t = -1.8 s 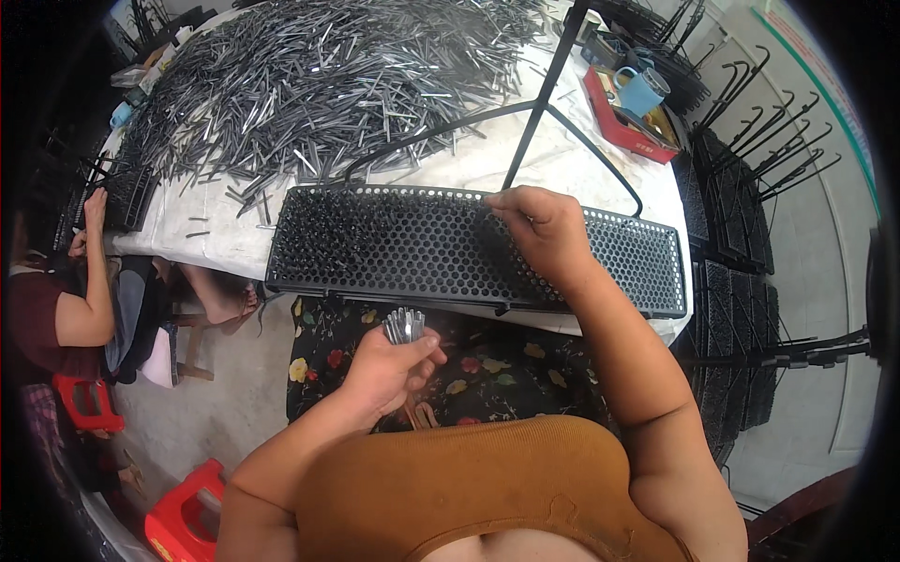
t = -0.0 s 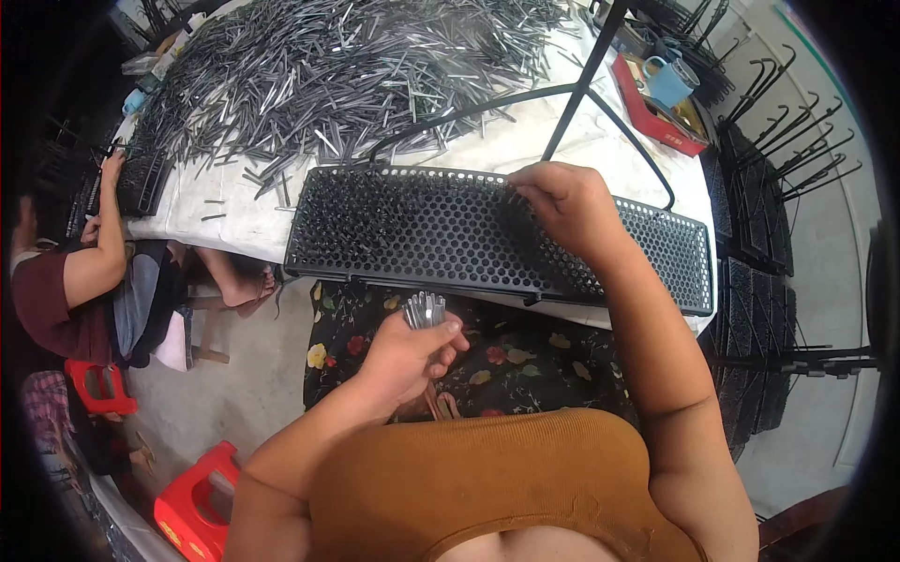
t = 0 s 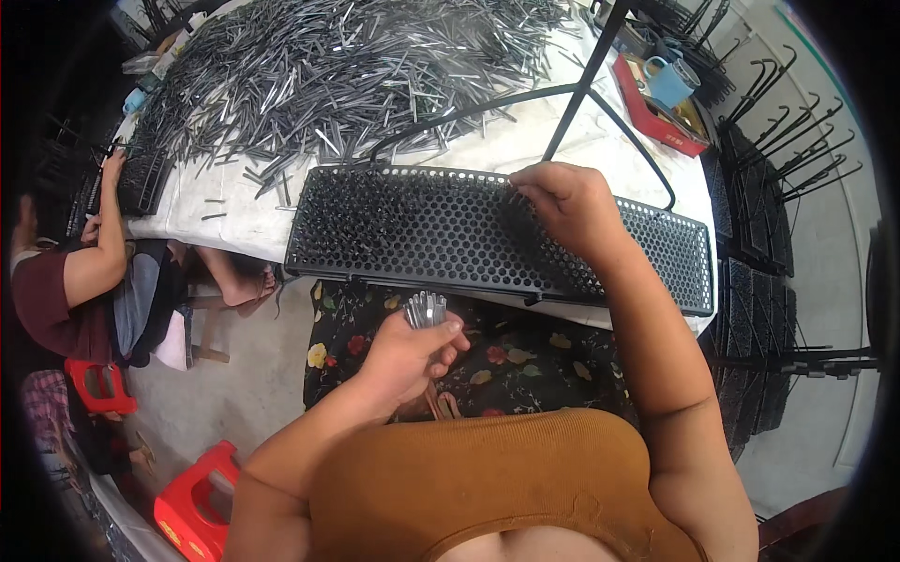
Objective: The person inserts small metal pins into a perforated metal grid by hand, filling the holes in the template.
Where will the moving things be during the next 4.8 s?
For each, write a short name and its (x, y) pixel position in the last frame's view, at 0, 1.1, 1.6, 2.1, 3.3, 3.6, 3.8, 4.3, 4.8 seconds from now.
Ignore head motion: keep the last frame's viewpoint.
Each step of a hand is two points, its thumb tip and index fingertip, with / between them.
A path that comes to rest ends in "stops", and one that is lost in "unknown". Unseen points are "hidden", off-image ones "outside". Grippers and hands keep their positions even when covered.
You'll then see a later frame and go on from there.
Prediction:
bundle of flat metal pins: (425, 312) (428, 314) (433, 364) (464, 288) (463, 297) (435, 295) (455, 289) (445, 291) (450, 301)
left hand: (457, 324)/(456, 324) (455, 330)/(458, 326) (447, 372)/(451, 361) (492, 301)/(493, 291) (491, 317)/(491, 313) (468, 316)/(467, 308) (471, 315)/(477, 313) (472, 305)/(476, 290) (478, 313)/(481, 312)
right hand: (526, 191)/(518, 180) (527, 198)/(517, 180) (547, 231)/(538, 209) (515, 272)/(510, 254) (563, 194)/(568, 192) (536, 202)/(540, 202) (537, 205)/(540, 201) (484, 288)/(485, 287) (566, 207)/(574, 204)

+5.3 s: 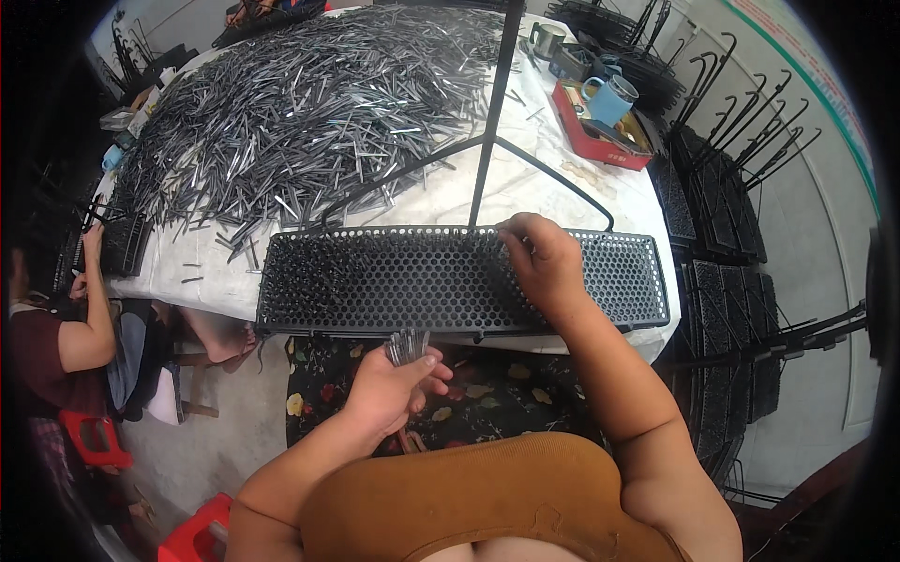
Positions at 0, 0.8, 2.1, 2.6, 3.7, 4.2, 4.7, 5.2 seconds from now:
bundle of flat metal pins: (406, 348) (400, 342) (367, 347) (361, 347) (377, 347) stops
left hand: (432, 357)/(436, 358) (428, 353)/(433, 349) (394, 358)/(404, 342) (387, 355)/(398, 338) (401, 360)/(413, 344) stops
right hand: (508, 235)/(511, 229) (432, 330)/(434, 321) (401, 244)/(403, 236) (383, 327)/(383, 323) (404, 290)/(405, 281) (421, 242)/(420, 234) (399, 305)/(394, 298) (439, 234)/(443, 225)

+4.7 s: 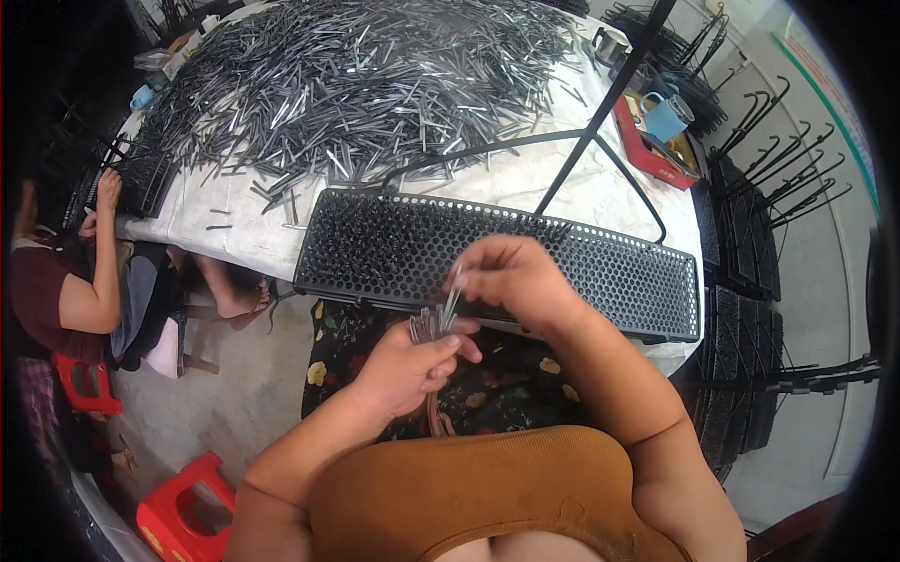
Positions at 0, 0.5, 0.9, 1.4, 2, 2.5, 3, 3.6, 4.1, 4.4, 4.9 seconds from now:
right hand: (462, 283)/(457, 275) (511, 217)/(517, 208) (504, 228)/(506, 217) (497, 229)/(496, 217) (519, 237)/(525, 228) (516, 237)/(518, 227) (496, 287)/(498, 281) (544, 228)/(549, 218) (529, 236)/(526, 222) (533, 239)/(532, 226) (513, 275)/(516, 262)

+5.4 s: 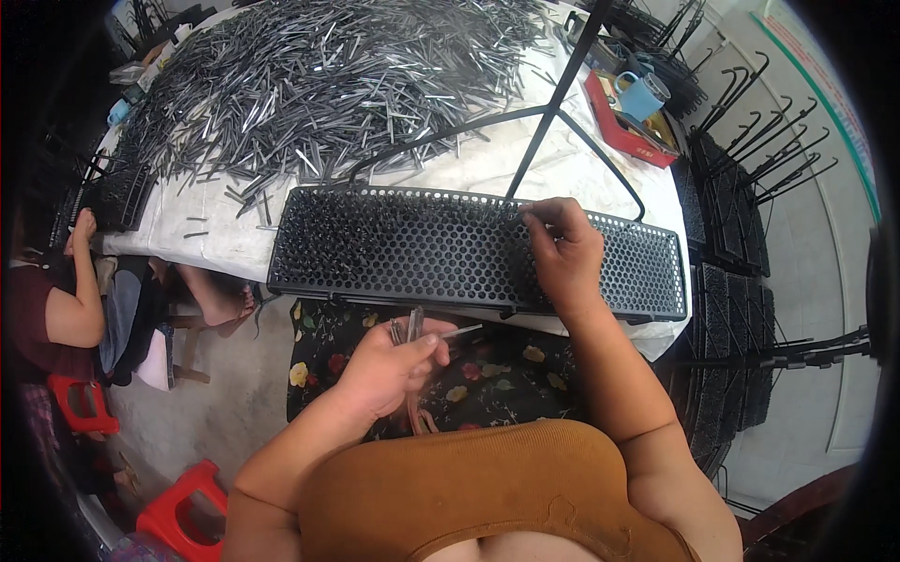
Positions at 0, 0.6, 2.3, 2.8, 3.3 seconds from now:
bundle of flat metal pins: (408, 330) (405, 329) (423, 329) (446, 319) hidden
left hand: (433, 339)/(449, 330) (433, 339)/(447, 330) (444, 344)/(456, 330) (474, 336)/(480, 330) (433, 318)/(436, 316)
right hand: (532, 217)/(537, 210) (518, 220)/(517, 207) (535, 226)/(541, 209) (480, 305)/(480, 293) (415, 301)/(413, 298)

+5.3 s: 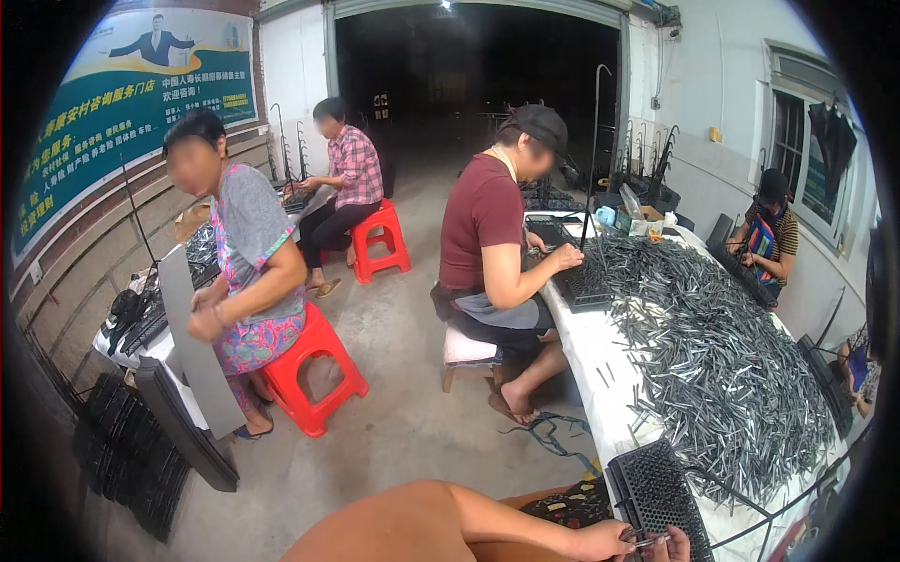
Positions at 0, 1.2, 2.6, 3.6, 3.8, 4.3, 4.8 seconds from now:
bundle of flat metal pins: (629, 535) (627, 539) (620, 560) (627, 557) (628, 546) (618, 530) (615, 523)
left hand: (632, 552)/(620, 559) (631, 551)/(614, 561) outside outside outside (621, 547)/(623, 549) (622, 541)/(626, 545)
right hand: (639, 548)/(658, 535) (635, 553)/(655, 541) outside (685, 561)/(696, 557) (659, 550)/(664, 545) (691, 505)/(697, 502) (693, 505)/(698, 499)

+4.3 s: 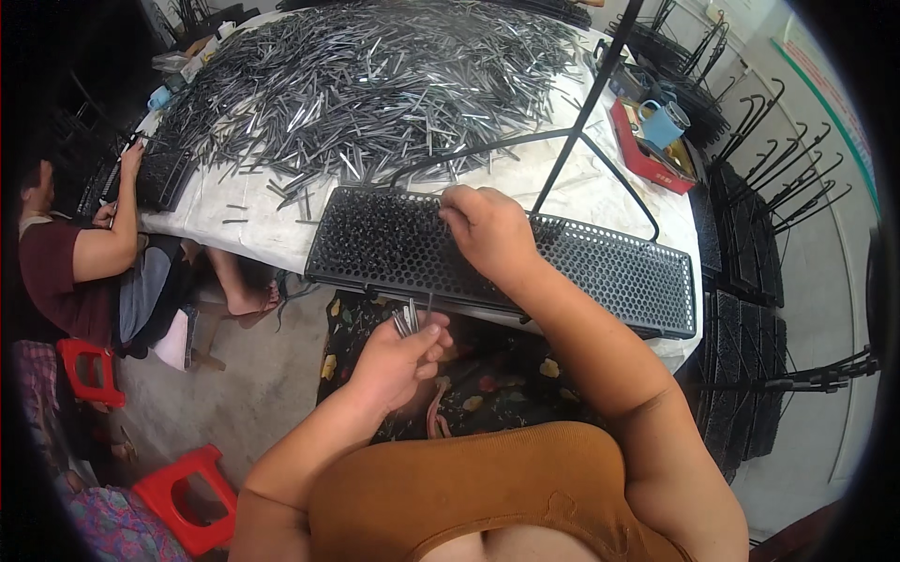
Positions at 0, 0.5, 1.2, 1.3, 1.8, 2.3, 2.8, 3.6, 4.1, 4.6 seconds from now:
bundle of flat metal pins: (409, 319) (398, 318) (404, 320) (408, 327) (410, 324) (410, 323) (411, 321) (412, 323) (435, 328) (431, 316)
left hand: (436, 327)/(442, 322) (428, 321)/(439, 317) (430, 323)/(440, 315) (438, 332)/(444, 325) (446, 338)/(446, 332) (448, 339)/(445, 332) (449, 340)/(447, 329) (449, 342)/(445, 329) (449, 343)/(456, 331) (442, 327)/(453, 321)
right hand: (448, 211)/(450, 203) (449, 210)/(446, 200) (435, 305)/(423, 281) (430, 314)/(418, 293) (480, 217)/(479, 207) (476, 212)/(475, 202) (476, 214)/(474, 203) (465, 219)/(464, 210) (463, 223)/(462, 210) (472, 232)/(461, 217)

